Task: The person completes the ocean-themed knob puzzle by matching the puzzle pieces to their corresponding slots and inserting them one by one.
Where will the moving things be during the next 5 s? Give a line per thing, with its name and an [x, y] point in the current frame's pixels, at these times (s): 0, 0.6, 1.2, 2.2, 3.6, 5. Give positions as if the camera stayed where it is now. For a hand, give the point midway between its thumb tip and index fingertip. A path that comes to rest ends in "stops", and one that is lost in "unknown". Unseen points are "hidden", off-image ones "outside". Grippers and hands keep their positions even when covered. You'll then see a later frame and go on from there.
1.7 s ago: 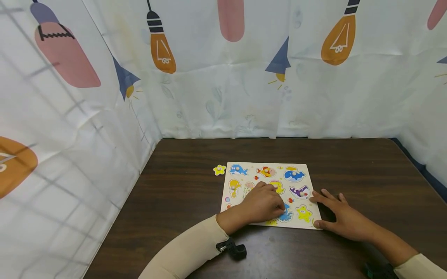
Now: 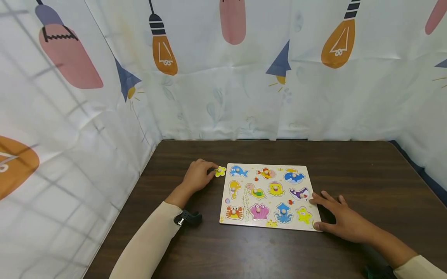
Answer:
yellow starfish puzzle piece: [220, 171] [221, 172] [221, 174] [238, 179] [265, 195] [290, 210]
left hand: [209, 171] [212, 171] [211, 174] [230, 180] [258, 196] [283, 210]

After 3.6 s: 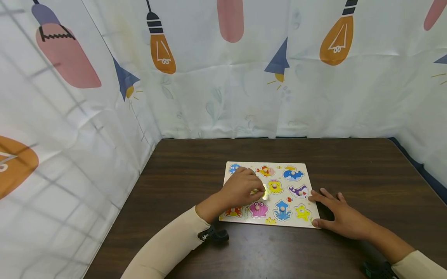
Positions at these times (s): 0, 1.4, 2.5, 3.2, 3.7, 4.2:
yellow starfish puzzle piece: [264, 193] [289, 207] [302, 212] stops
left hand: [257, 194] [282, 208] [293, 212] [298, 213] [298, 214] [290, 209]

